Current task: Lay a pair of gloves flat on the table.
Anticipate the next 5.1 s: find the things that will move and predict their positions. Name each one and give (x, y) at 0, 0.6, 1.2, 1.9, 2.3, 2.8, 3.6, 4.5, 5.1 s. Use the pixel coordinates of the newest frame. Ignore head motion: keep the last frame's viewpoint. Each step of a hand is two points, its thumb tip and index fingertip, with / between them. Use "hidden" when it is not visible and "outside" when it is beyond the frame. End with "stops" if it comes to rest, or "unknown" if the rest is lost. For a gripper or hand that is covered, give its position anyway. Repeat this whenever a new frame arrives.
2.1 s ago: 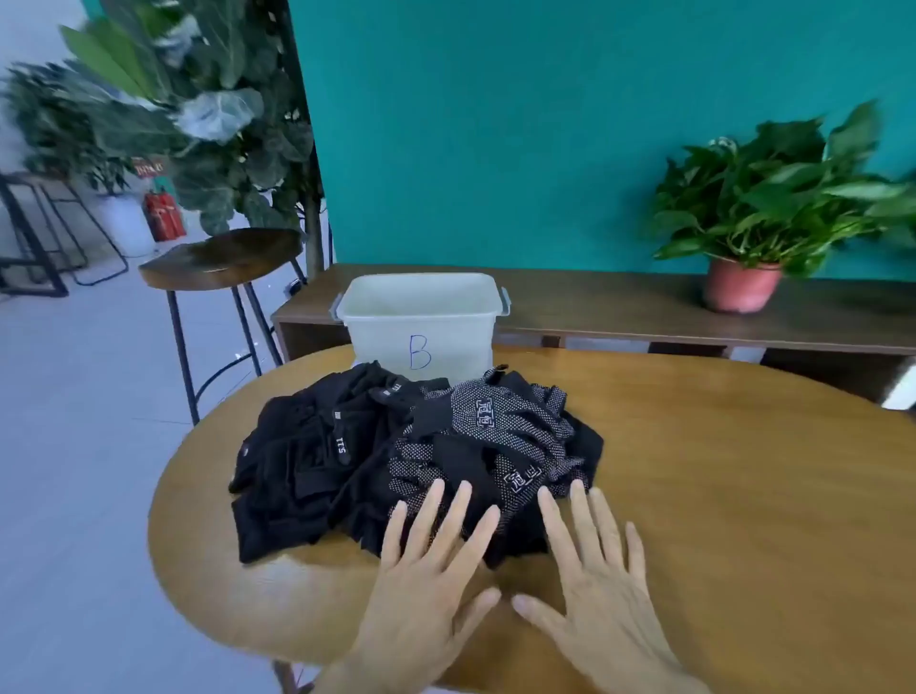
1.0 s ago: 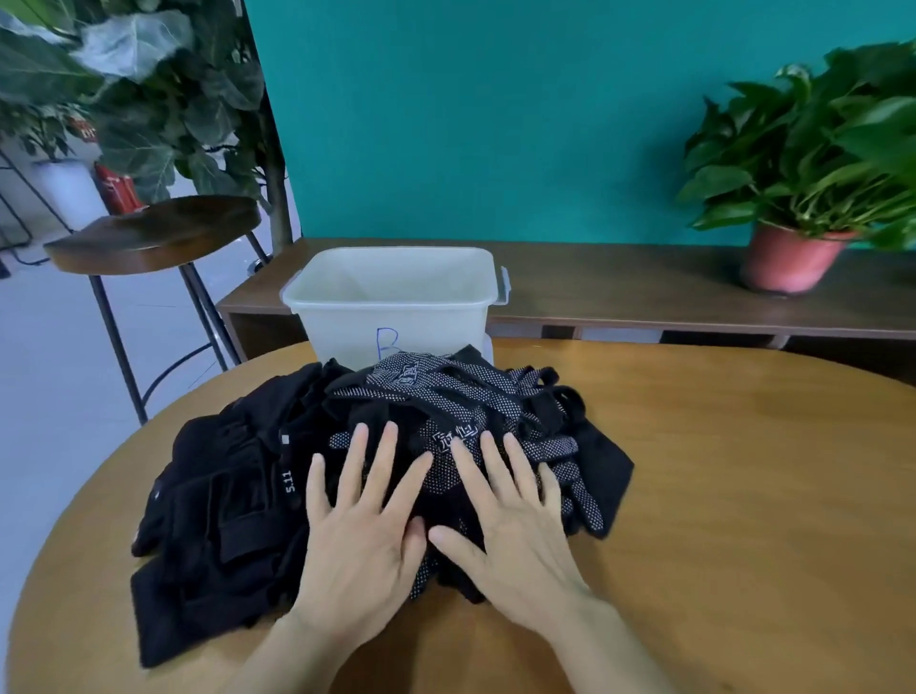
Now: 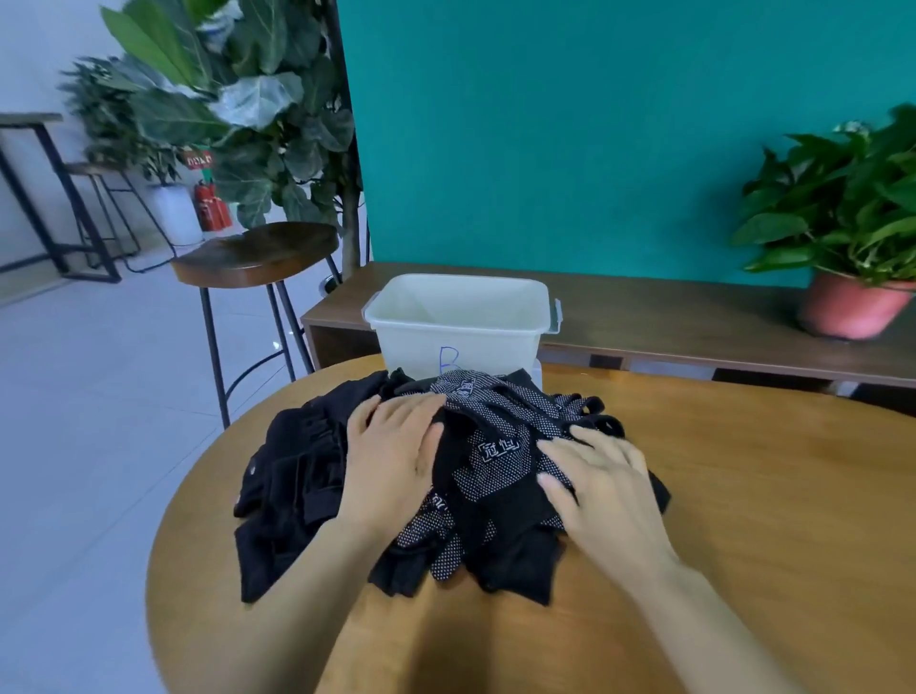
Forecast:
black dotted work glove: hidden hidden (465, 394) (661, 571) (759, 583) (753, 666) (750, 678) (744, 683) (744, 683)
left hand: (434, 419)/(442, 400) (421, 406)/(424, 386) (448, 364)/(454, 363) (655, 504)/(617, 549) (758, 529)/(738, 562) outside outside/(741, 655) (511, 534)/(517, 495) (480, 381)/(493, 367)
right hand: (546, 471)/(542, 450) (447, 423)/(455, 427) (475, 382)/(468, 359) (702, 499)/(686, 518) (823, 533)/(821, 557) outside outside/(784, 644) (598, 566)/(591, 531) (526, 422)/(533, 365)

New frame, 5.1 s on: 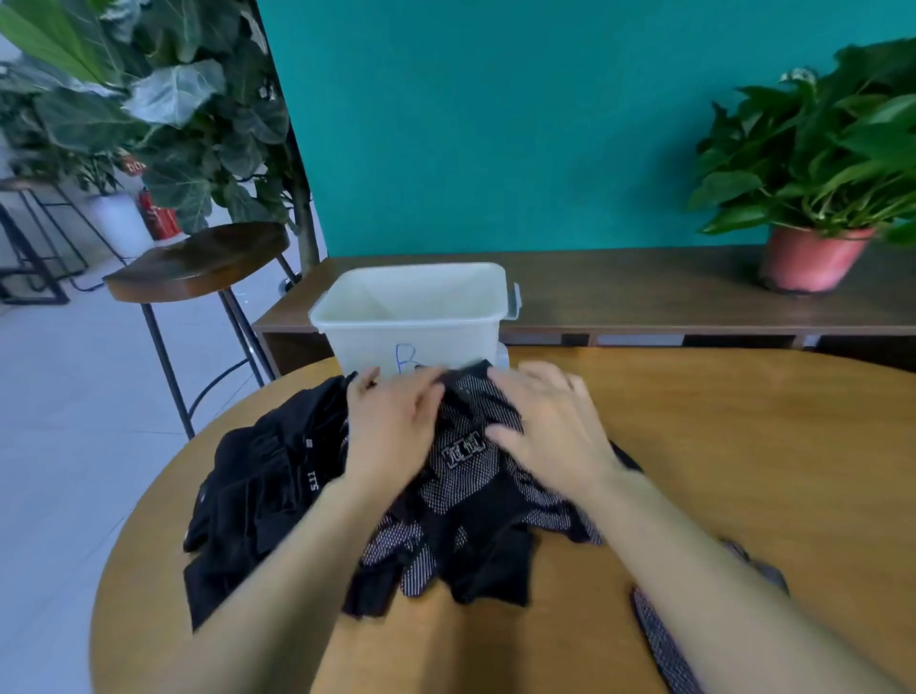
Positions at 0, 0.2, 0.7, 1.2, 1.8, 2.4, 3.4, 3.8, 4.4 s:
black dotted work glove: (465, 386) (446, 353) (633, 514) (725, 549) (799, 626) (754, 482) (754, 666) (761, 677) (751, 688)
left hand: (431, 379)/(445, 362) (436, 313)/(457, 316) (611, 425)/(639, 468) (715, 533)/(689, 468) (761, 524)/(781, 496) (720, 437)/(719, 469) outside outside outside
right hand: (483, 418)/(487, 355) (507, 372)/(526, 287) (665, 421)/(705, 473) (699, 435)/(772, 512) (808, 546)/(770, 556) (778, 429)/(801, 479) outside outside outside

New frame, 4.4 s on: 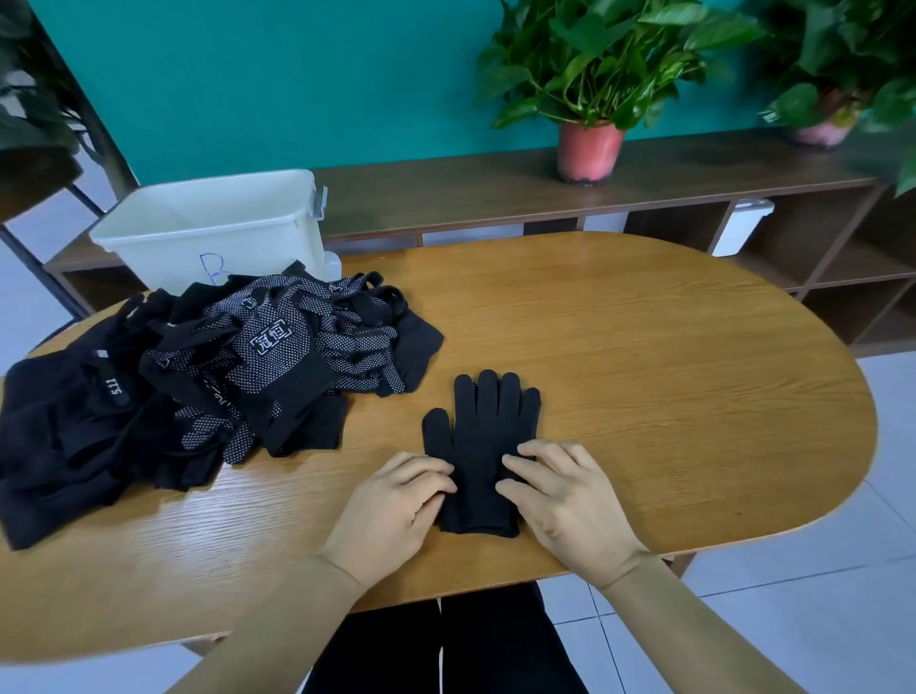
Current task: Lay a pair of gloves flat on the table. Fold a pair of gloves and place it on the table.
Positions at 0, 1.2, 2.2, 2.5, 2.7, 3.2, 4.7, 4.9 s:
black dotted work glove: hidden hidden (499, 490) (492, 429) (495, 429) (501, 395) (516, 324) (516, 324)
black dotted work glove: (484, 452) (486, 448) (497, 434) (494, 398) (497, 397) (503, 370) (516, 308) (516, 308)
left hand: (441, 492)/(454, 492) (473, 504)/(464, 453) (488, 521)/(477, 465) (475, 435)/(456, 404) (472, 433)/(448, 395) (492, 443)/(483, 409) (275, 403)/(282, 381) (296, 407)/(288, 374)
right hand: (526, 480)/(508, 483) (479, 490)/(487, 435) (523, 480)/(513, 448) (507, 422)/(518, 396) (510, 433)/(525, 406) (512, 426)/(509, 384) (341, 404)/(312, 363) (333, 393)/(308, 364)

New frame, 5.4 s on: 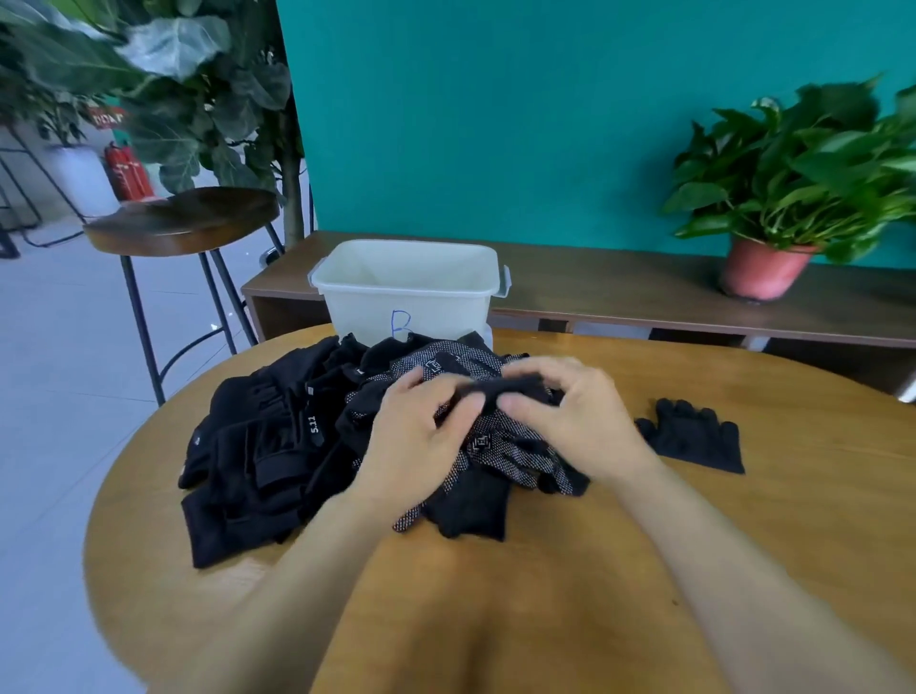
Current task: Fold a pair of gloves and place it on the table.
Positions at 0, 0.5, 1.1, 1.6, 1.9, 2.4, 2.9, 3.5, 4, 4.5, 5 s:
black dotted work glove: (498, 408) (645, 560) (717, 560) (715, 639) (700, 624) (694, 620) stops
black dotted work glove: hidden hidden hidden hidden hidden hidden (483, 451) (483, 451) (480, 456) (461, 413) (529, 455)
left hand: (478, 394)/(486, 389) (618, 496)/(625, 507) (674, 574)/(694, 582) (649, 611)/(683, 565) (704, 644)/(666, 552) (666, 606)/(637, 513) (460, 552)/(464, 520) (475, 530)/(478, 513) (476, 519)/(473, 507) (450, 341)/(457, 346) (538, 398)/(493, 409)
right hand: (501, 400)/(501, 389) (668, 475)/(706, 515) (748, 590)/(746, 588) (796, 658)/(742, 595) unknown

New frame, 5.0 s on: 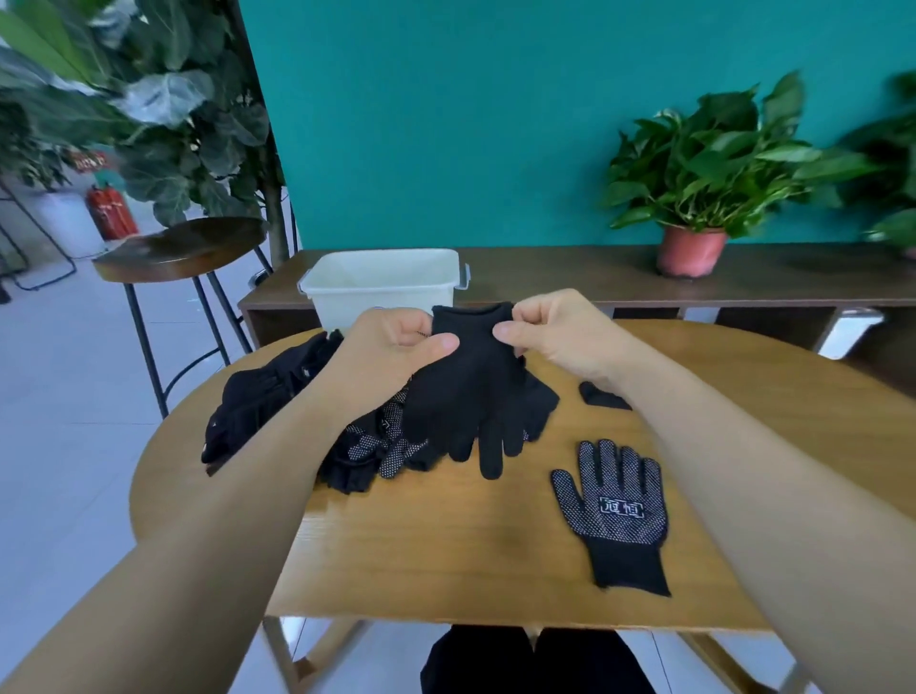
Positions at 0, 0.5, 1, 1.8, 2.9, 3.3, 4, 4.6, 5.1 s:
black dotted work glove: (469, 386) (537, 411) (693, 421) (717, 523) (700, 503) stops
black dotted work glove: hidden hidden hidden hidden hidden (423, 360) (411, 346) (402, 338) (478, 328)
left hand: (463, 335)/(438, 352) (533, 392)/(535, 397) (698, 388)/(676, 396) (733, 517)/(728, 494) (656, 474)/(639, 422) (494, 458)/(487, 432) (385, 328)/(388, 324) (392, 328)/(372, 303) (455, 325)/(460, 305)
right hand: (495, 330)/(525, 356) (571, 363)/(581, 380) (743, 379)/(743, 390) (829, 537)/(788, 509) (661, 491)/(659, 460) (546, 465)/(544, 437) (425, 316)/(422, 315) (412, 315)/(393, 299) (476, 314)/(478, 301)

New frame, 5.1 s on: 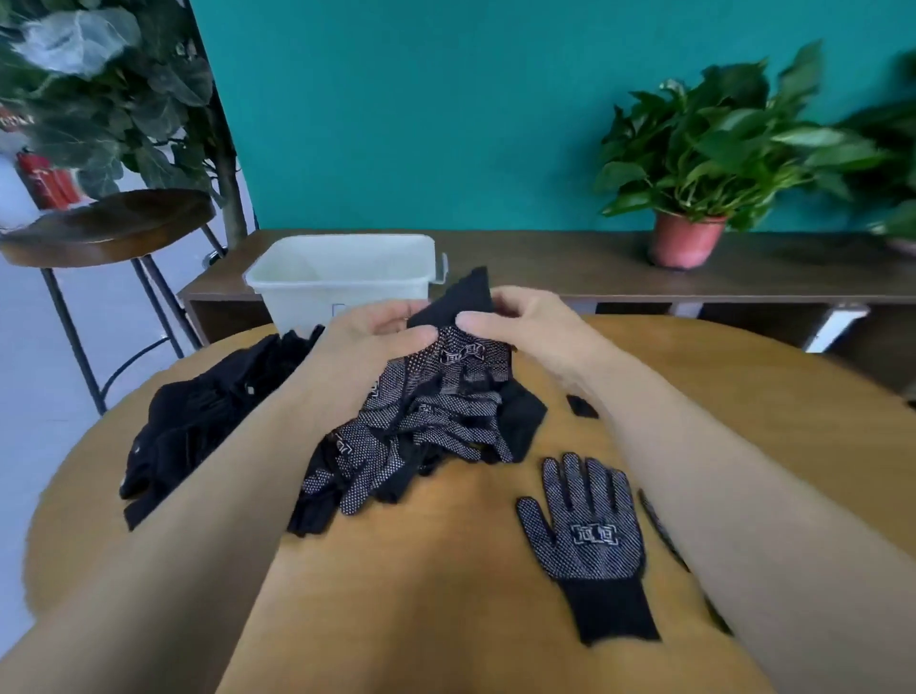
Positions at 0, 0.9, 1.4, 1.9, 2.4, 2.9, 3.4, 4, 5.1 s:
black dotted work glove: (673, 548) (673, 548) (673, 548) (673, 548) (673, 548) (673, 548) hidden hidden (693, 616)
black dotted work glove: (461, 351) (762, 509) (774, 402) (779, 491) (766, 531) (766, 541) (771, 544) (770, 532) (783, 558)
left hand: (431, 340)/(438, 315) (678, 433)/(665, 446) (730, 376)/(724, 382) (725, 524)/(706, 525) (719, 580)/(707, 588) (692, 570)/(703, 579) (674, 539)/(687, 517) (762, 579)/(714, 487) (736, 623)/(735, 605)
right hand: (458, 329)/(459, 310) (736, 428)/(730, 443) (761, 383)/(746, 382) (781, 526)/(785, 542) (781, 641)/(753, 585) (800, 596)/(748, 576) (816, 553)/(768, 515) (759, 551)/(742, 492) (766, 630)/(741, 562)

